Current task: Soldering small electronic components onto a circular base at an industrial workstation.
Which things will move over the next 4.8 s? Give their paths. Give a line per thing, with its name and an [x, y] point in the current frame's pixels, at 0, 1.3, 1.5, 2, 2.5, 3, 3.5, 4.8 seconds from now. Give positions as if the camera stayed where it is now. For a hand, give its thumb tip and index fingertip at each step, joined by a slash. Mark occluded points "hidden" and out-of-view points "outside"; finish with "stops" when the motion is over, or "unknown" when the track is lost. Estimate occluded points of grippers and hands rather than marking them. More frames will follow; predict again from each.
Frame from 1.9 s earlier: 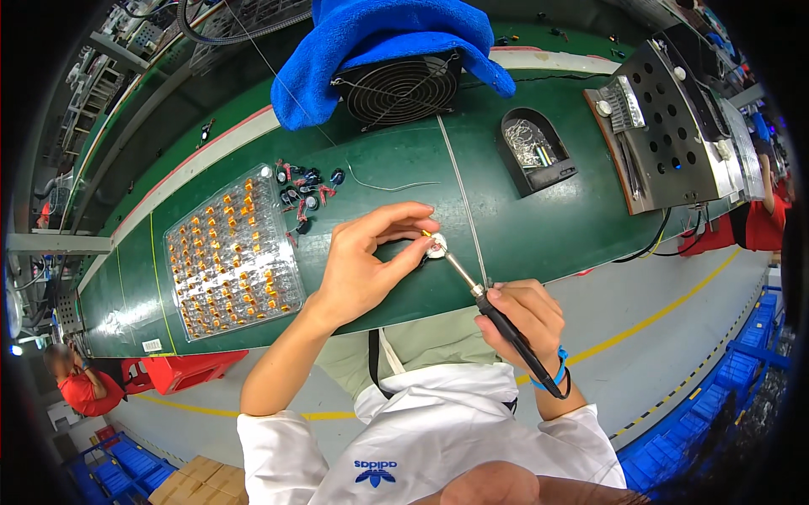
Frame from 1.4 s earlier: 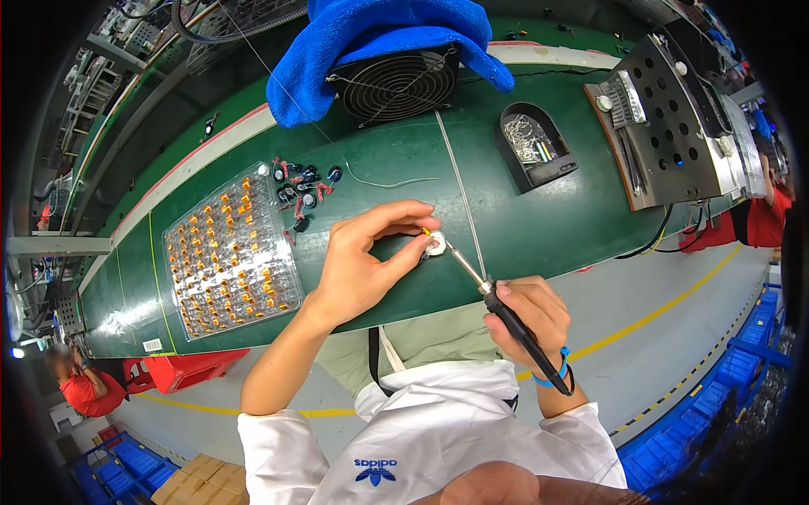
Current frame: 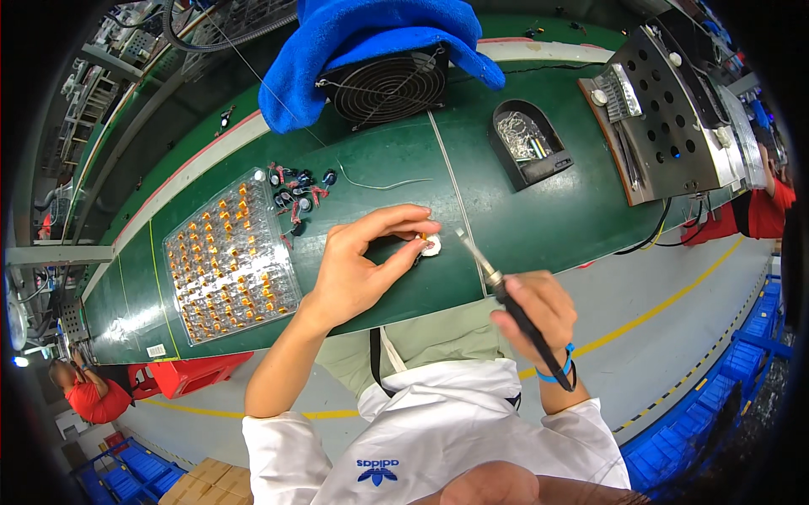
black-handled soldering iron: [513, 308] [500, 243] [509, 249] [532, 226] [515, 245] [471, 262] [501, 248] [495, 260]
left hand: [419, 247]/[423, 213] [245, 117]/[240, 116] [255, 103]/[249, 102] [259, 162]/[253, 152] [403, 247]/[405, 239] [410, 278]/[420, 265] [216, 124]/[207, 111] [153, 179]/[150, 170]
right hand: [489, 307]/[509, 275] [473, 234]/[497, 200] [480, 231]/[506, 199] [511, 220]/[511, 204] [487, 248]/[485, 241] [451, 268]/[445, 262] [470, 257]/[470, 243] [476, 259]/[469, 249]

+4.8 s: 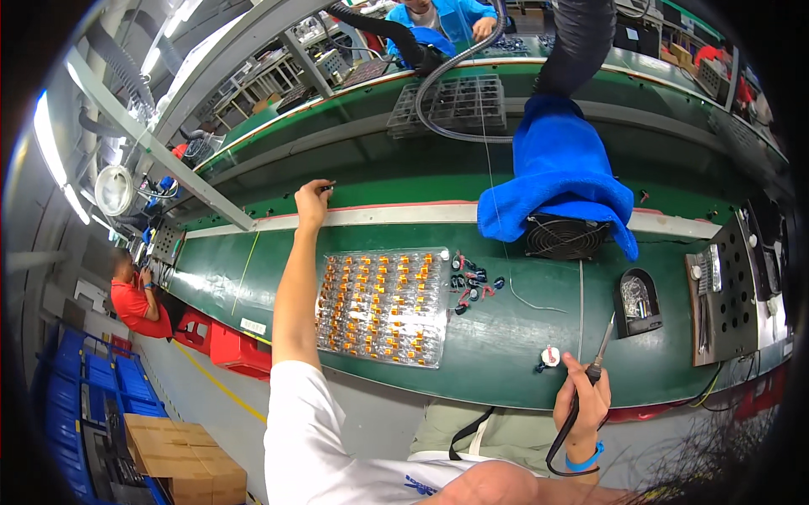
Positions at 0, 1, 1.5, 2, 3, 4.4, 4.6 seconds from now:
black-handled soldering iron: [589, 377] [582, 376] [594, 378] [580, 369] [570, 423] stops
small black wired speaker: [327, 187] [498, 317] stops
left hand: [326, 190]/[326, 182] [384, 303]/[395, 292] [412, 301]/[418, 286] [516, 368]/[529, 363] [543, 346]/[550, 339] [540, 352]/[552, 339] [540, 352]/[556, 338]
right hand: [575, 374]/[575, 364] [563, 374]/[564, 364] [564, 377]/[574, 364] [535, 378]/[564, 348] [555, 421]/[574, 401] stops

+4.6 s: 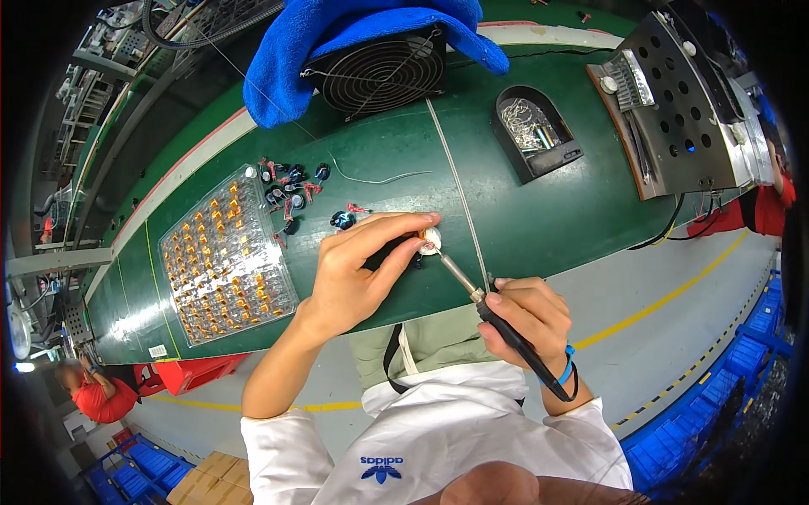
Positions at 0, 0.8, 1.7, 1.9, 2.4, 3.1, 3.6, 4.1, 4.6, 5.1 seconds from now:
black-handled soldering iron: [497, 322] [500, 321] [558, 224] [528, 214] [527, 213] [545, 247] [505, 243] [511, 230] [533, 232] [536, 234]
small orange flex circuit: [422, 234] hidden hidden hidden hidden [258, 137] stops
left hand: [416, 243]/[428, 218] [418, 245]/[430, 219] [261, 169]/[264, 154] [278, 138]/[287, 128] [295, 169]/[301, 155] [172, 149]/[167, 138] [172, 140]/[173, 133] [190, 170]/[191, 159] [321, 198]/[325, 182] [315, 207]/[318, 190]
right hand: [476, 323]/[491, 295] [477, 323]/[490, 295] [531, 225]/[544, 190] [503, 216]/[514, 182] [508, 220]/[515, 186] [520, 243]/[532, 213] [478, 231]/[500, 210] [498, 223]/[509, 201] [512, 225]/[524, 201] [508, 226]/[527, 201]

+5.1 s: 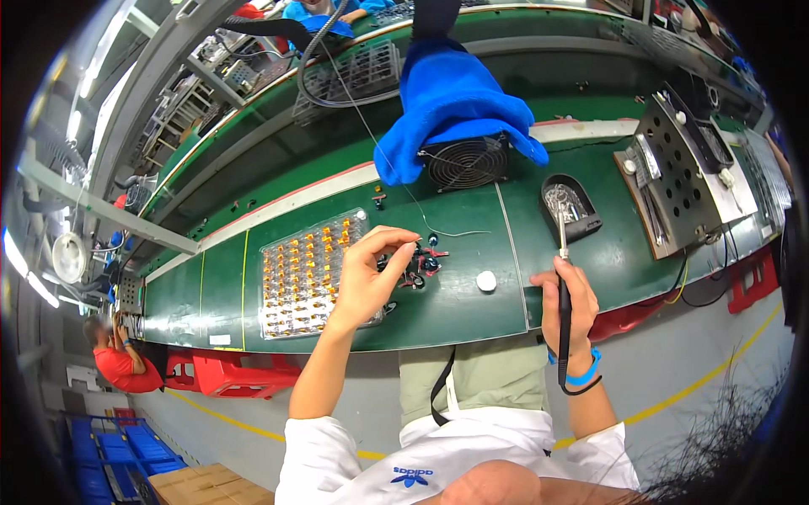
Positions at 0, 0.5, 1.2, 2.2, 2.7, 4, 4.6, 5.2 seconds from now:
black-handled soldering iron: [564, 283] [547, 295] [532, 286] [550, 312] [514, 305] [565, 308] [537, 348] [528, 349]
small black wired speaker: hidden hidden [478, 290] [470, 305] [474, 297] stops
left hand: [410, 249]/[414, 238] [434, 271]/[446, 261] [460, 294]/[465, 285] [460, 294]/[462, 278] [471, 283]/[474, 266] [470, 278]/[475, 261] [477, 282]/[478, 258] [475, 288]/[478, 261]
right hand: [545, 279]/[556, 257] [516, 300]/[530, 272] [481, 303]/[512, 262] [519, 314]/[529, 292] [498, 309]/[491, 291] [540, 309]/[550, 278] [522, 348]/[536, 326] [513, 347]/[525, 327]

